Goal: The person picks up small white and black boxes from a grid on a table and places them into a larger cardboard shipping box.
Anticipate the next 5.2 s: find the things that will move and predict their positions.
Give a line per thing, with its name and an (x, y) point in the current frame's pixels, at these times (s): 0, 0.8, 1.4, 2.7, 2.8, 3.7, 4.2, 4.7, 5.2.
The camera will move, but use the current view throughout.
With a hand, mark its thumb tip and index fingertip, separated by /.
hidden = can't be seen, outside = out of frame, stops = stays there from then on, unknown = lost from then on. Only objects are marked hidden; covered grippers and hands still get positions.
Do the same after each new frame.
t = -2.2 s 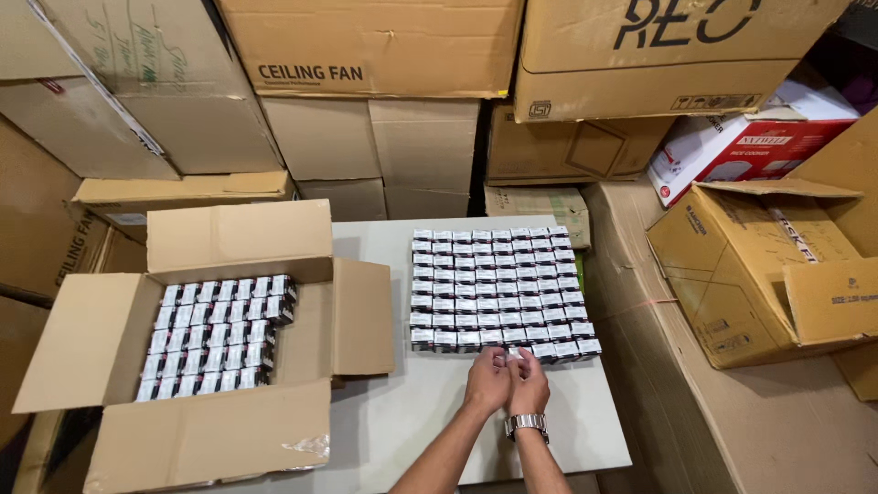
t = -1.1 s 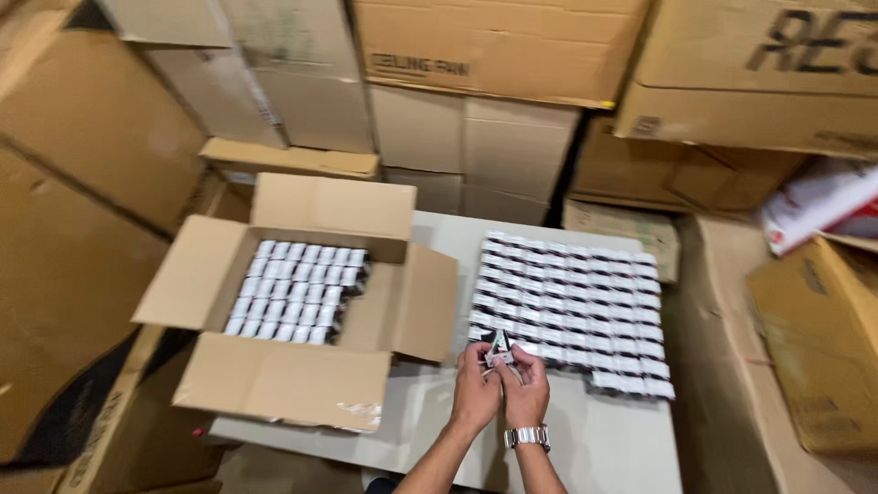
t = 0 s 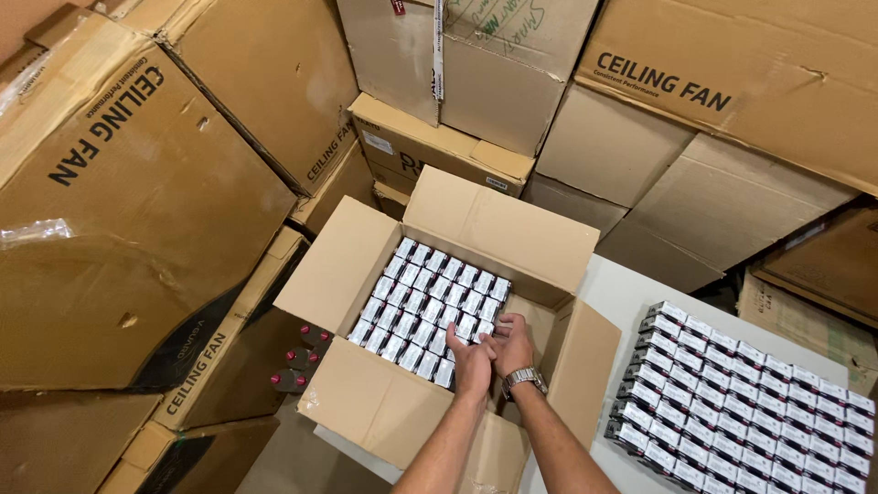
small white and black box: outside outside outside outside outside (476, 364) (465, 362) (471, 363) (477, 364)
left hand: (495, 357)/(452, 325) (548, 374)/(542, 359) outside outside outside (446, 353)/(467, 361) (430, 341)/(454, 352) (485, 359)/(485, 355) (715, 456)/(698, 432)
right hand: (483, 336)/(501, 318) (540, 369)/(554, 358) outside outside outside (476, 361)/(475, 348) (473, 366)/(492, 350) (497, 368)/(507, 354) (711, 452)/(706, 435)

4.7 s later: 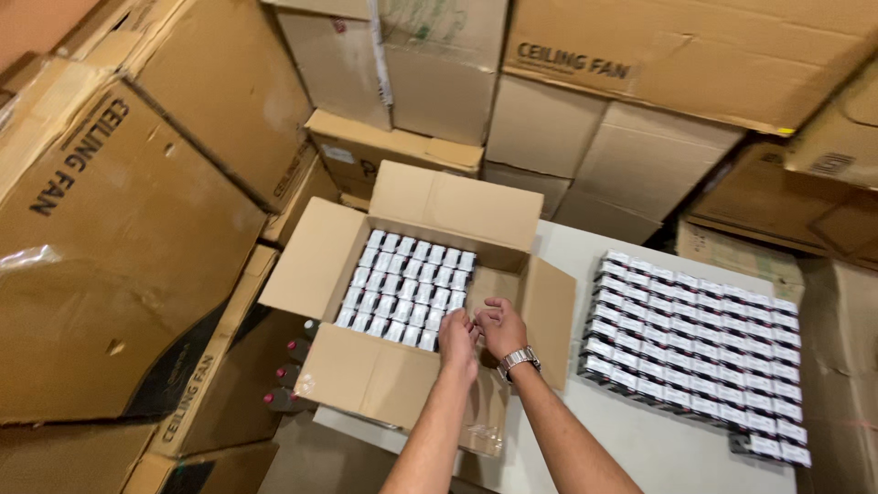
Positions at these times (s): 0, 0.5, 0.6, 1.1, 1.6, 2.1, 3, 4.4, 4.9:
small white and black box: (764, 446) (764, 446) (764, 446) (764, 446) (767, 436) (755, 429) (472, 320) (456, 353) (458, 342)
left hand: (465, 306)/(466, 306) (657, 339)/(643, 326) (694, 358)/(679, 344) (781, 432)/(775, 419) (774, 448)/(771, 429) (759, 435)/(757, 414) (469, 324)/(466, 321) (436, 341)/(436, 342) (470, 348)/(439, 325)
right hand: (478, 315)/(484, 304) (654, 338)/(650, 328) (701, 355)/(696, 345) (804, 444)/(803, 425) (769, 447)/(782, 436) (762, 434)/(777, 428) (472, 321)/(479, 311) (451, 364)/(478, 337) (474, 288)/(478, 286)

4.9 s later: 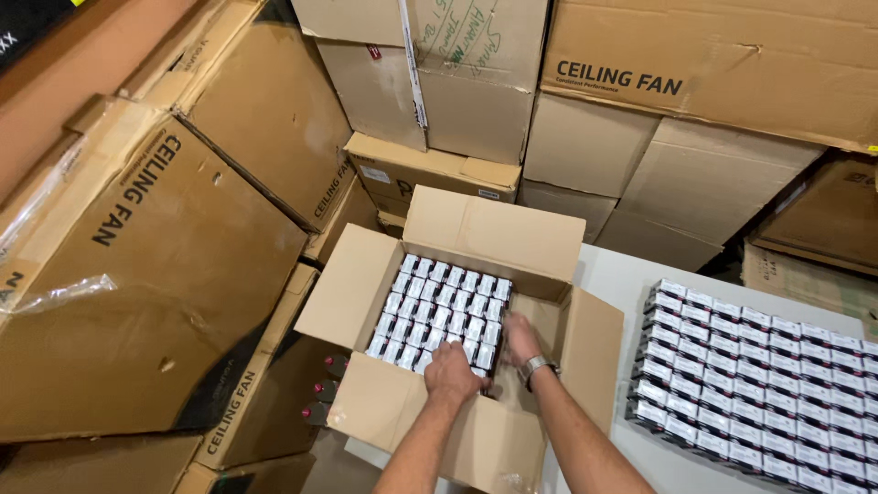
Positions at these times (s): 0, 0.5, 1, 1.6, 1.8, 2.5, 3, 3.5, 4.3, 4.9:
small white and black box: outside outside outside outside outside outside (756, 451) (536, 311) (520, 291) (515, 284)
left hand: (489, 382)/(458, 354) (492, 392)/(458, 350) (506, 378)/(480, 349) (810, 486)/(806, 464) outside outside (750, 455)/(763, 452) (510, 313)/(518, 312) (492, 279)/(507, 287) (635, 376)/(627, 357)
right hand: (497, 315)/(503, 311) (525, 282)/(510, 291) (547, 301)/(523, 315) (827, 461)/(796, 431) outside outside (777, 478)/(791, 463) (540, 318)/(543, 300) (523, 290)/(529, 291) (638, 373)/(639, 361)

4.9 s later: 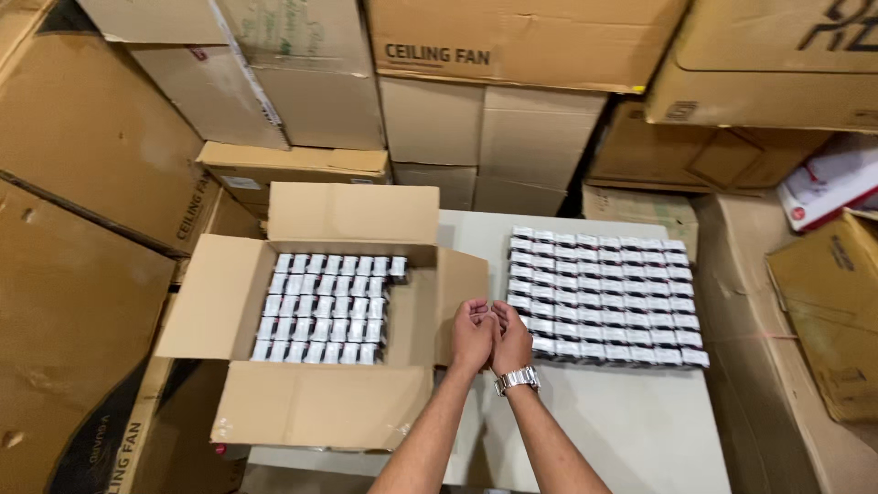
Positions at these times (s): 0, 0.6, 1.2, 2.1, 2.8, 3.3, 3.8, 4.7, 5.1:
small white and black box: (516, 343) (513, 341) (514, 349) (394, 284) stops
small white and black box: (543, 344) (543, 344) (543, 344) (543, 344) (543, 344) (543, 344) (534, 340) (505, 335) (414, 301)
left hand: (492, 317)/(485, 303) (522, 352)/(508, 330) (523, 370)/(515, 351) (370, 289)/(385, 290) (379, 282)/(380, 288) (444, 300)/(441, 294) (534, 342)/(531, 333) (482, 340)/(497, 336) (388, 318)/(401, 313)
right hand: (493, 314)/(494, 303) (526, 386)/(526, 337) (521, 369)/(520, 344) (387, 275)/(383, 268) (387, 283)/(398, 268) (451, 306)/(455, 298) (530, 368)/(549, 339) (509, 342)/(514, 325) (412, 301)/(412, 288)

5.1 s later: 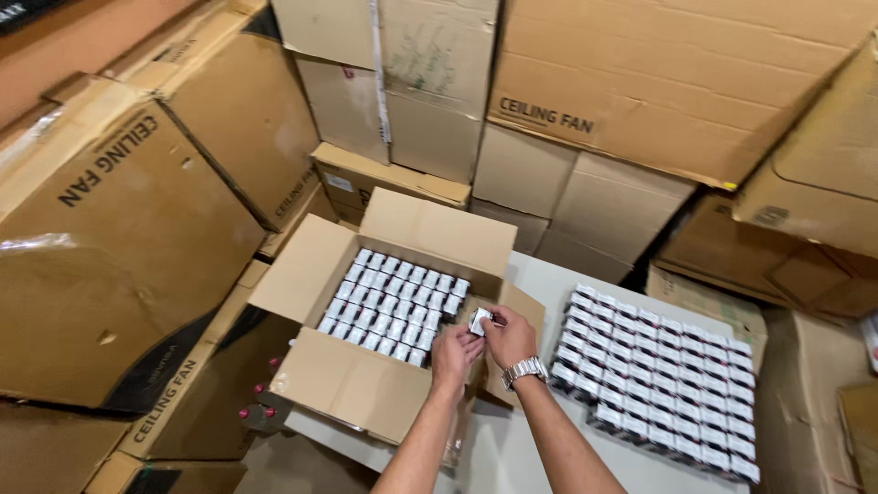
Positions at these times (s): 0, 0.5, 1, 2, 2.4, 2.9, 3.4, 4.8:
small white and black box: (480, 321) (445, 324) stops
small white and black box: (610, 416) (610, 416) (610, 416) (607, 411) (606, 409) (608, 427) (552, 383) (438, 334)
left hand: (459, 326)/(468, 327) (405, 308)/(427, 317) (411, 299)/(433, 307) (603, 380)/(602, 367) (600, 407)/(608, 396) (609, 439)/(613, 407) (558, 392)/(552, 373) (416, 298)/(427, 324)
right hand: (483, 318)/(484, 307) (445, 317)/(446, 309) (442, 323)/(455, 313) (602, 366)/(597, 356) (620, 430)/(622, 410) (616, 447)/(628, 434) (561, 392)/(569, 375) (432, 332)/(449, 320)

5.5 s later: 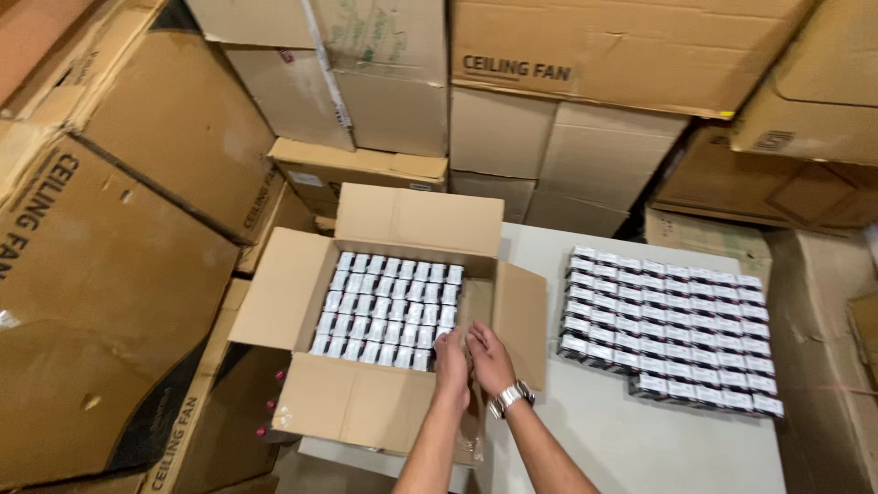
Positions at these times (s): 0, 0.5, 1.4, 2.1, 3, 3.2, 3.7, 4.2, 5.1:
small white and black box: (652, 384) (652, 384) (653, 400) (542, 363) (442, 353) (442, 360) (442, 366) stops
left hand: (462, 333)/(460, 337) (626, 392)/(616, 372) (674, 390)/(666, 395) (536, 379)/(544, 373) (436, 326)/(437, 368) (438, 331)/(438, 369) (453, 342)/(455, 349) (612, 383)/(610, 377) (705, 418)/(693, 397)
right hand: (469, 336)/(473, 322) (621, 390)/(626, 367) (670, 419)/(683, 401) (550, 382)/(550, 360) (435, 359)/(446, 349) (445, 360)/(449, 353) (456, 349)/(459, 342) (610, 382)/(607, 365) (705, 422)/(691, 405)

